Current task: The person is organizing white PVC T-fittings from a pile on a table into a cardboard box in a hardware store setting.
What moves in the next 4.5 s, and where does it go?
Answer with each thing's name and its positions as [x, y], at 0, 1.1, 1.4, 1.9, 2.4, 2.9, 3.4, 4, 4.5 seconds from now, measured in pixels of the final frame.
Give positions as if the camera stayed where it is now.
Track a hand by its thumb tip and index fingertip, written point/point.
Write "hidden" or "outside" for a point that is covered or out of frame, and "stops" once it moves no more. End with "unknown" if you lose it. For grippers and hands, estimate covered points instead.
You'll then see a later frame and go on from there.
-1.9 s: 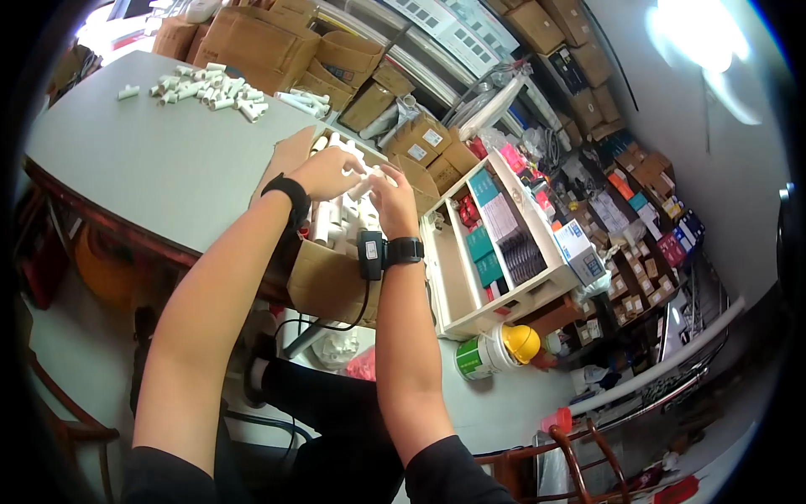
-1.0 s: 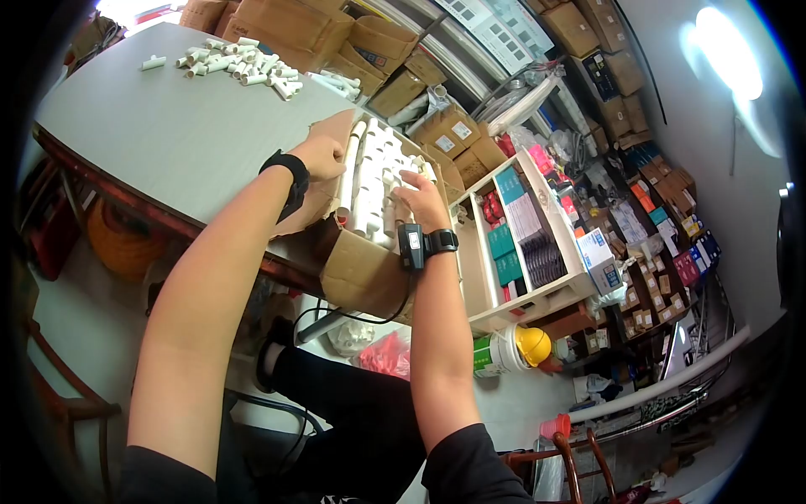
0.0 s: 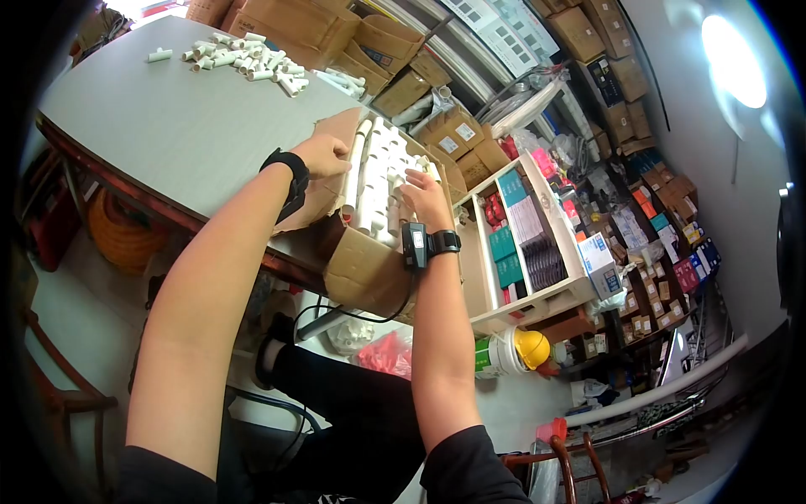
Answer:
left hand: [347, 168]/[343, 154] [358, 172]/[357, 161] [363, 172]/[354, 162] [310, 186]/[325, 173] [167, 119]/[173, 114] [137, 53]/[134, 55] [161, 57]/[156, 48] [156, 62]/[151, 54] [159, 58]/[158, 53]
right hand: [403, 187]/[405, 174] [413, 180]/[410, 172] [436, 157]/[426, 161] [350, 93]/[337, 99] [294, 70]/[274, 86] [304, 119]/[317, 121] [297, 114]/[314, 117] [197, 165]/[198, 153] [194, 180]/[189, 173]

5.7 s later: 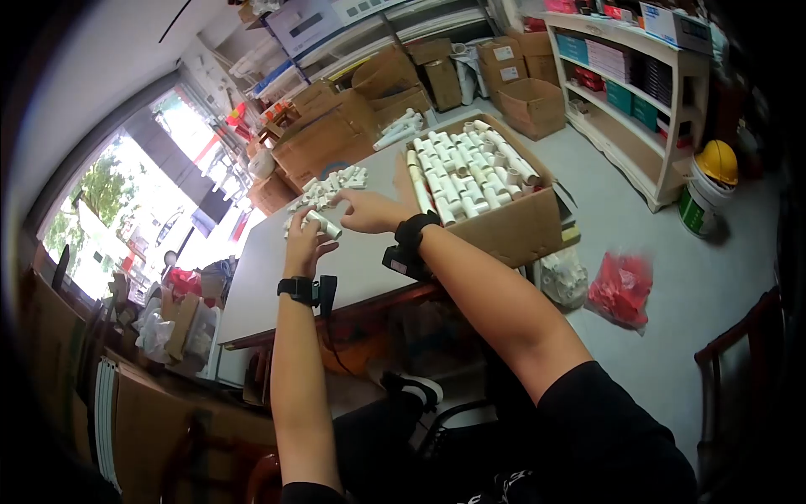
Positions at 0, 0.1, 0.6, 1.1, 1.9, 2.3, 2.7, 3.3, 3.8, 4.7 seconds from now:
white PVC T-fitting: [321, 224] [342, 217] [409, 178] [444, 157] [459, 173] hidden hidden hidden hidden hidden
left hand: [316, 222]/[316, 209] [331, 212]/[333, 201] [410, 173]/[408, 168] [428, 156]/[426, 150] [420, 178]/[420, 176] [419, 182]/[421, 180] [420, 181]/[423, 181] [420, 180]/[422, 180] [411, 191]/[408, 190] [421, 197]/[421, 189]
right hand: [339, 220]/[329, 204] [347, 224]/[334, 200] [415, 186]/[411, 169] [454, 160]/[455, 148] [462, 174]/[462, 166] [463, 176]/[463, 171] [463, 173]/[465, 169] [467, 169]/[468, 166] [485, 147]/[485, 147] [528, 166]/[534, 162]

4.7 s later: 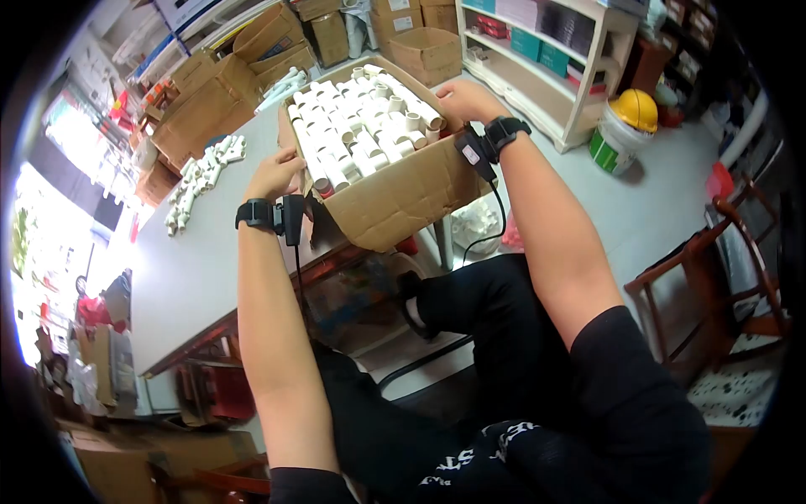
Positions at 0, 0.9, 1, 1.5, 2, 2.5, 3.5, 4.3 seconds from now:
left hand: [304, 160]/[304, 150] [288, 173]/[291, 176] [285, 185]/[290, 185] [299, 182]/[299, 178] [282, 165]/[280, 168] [275, 154]/[288, 165] [285, 156]/[299, 166] [301, 160]/[301, 156]
right hand: [434, 109]/[440, 105] [321, 109]/[322, 114] [309, 124]/[311, 131] [283, 149]/[291, 154] [312, 134]/[317, 138] [436, 107]/[441, 118] [440, 106]/[445, 115] [441, 108]/[448, 106]

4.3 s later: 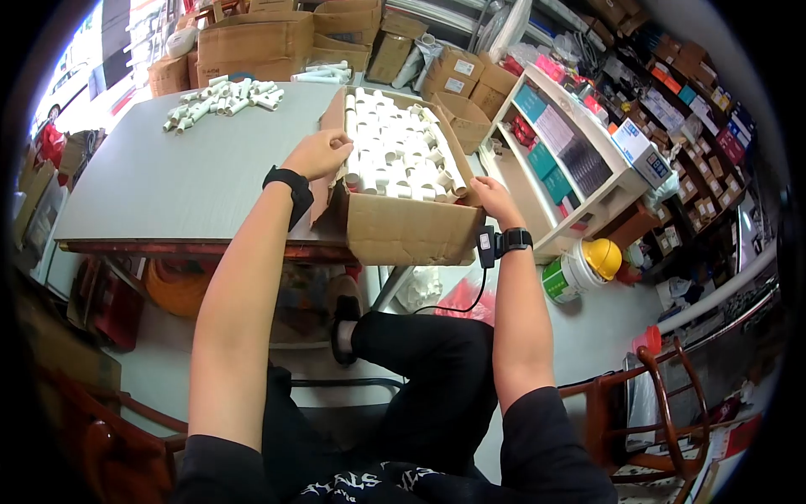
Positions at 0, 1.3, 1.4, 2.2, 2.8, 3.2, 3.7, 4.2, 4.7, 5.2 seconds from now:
white PVC T-fitting: [267, 102] [267, 102] [267, 102] [267, 102] [267, 102] [267, 102] [267, 102] [260, 121] [214, 130] [307, 156]
left hand: [351, 150]/[349, 146] [361, 173]/[348, 139] [357, 172]/[345, 137] [323, 184]/[318, 173] [217, 225]/[217, 223] [205, 235]/[210, 231] [224, 229]/[224, 220] [225, 223]/[227, 214] [212, 222]/[208, 224] [301, 135]/[319, 143]
right hand: [472, 180]/[474, 181] [472, 181]/[473, 182] [472, 182]/[474, 182] [345, 90]/[337, 104] [232, 99]/[235, 102] [253, 106]/[260, 102] [270, 94]/[276, 88] [249, 111]/[260, 110] [206, 130]/[218, 126] [298, 175]/[300, 140]

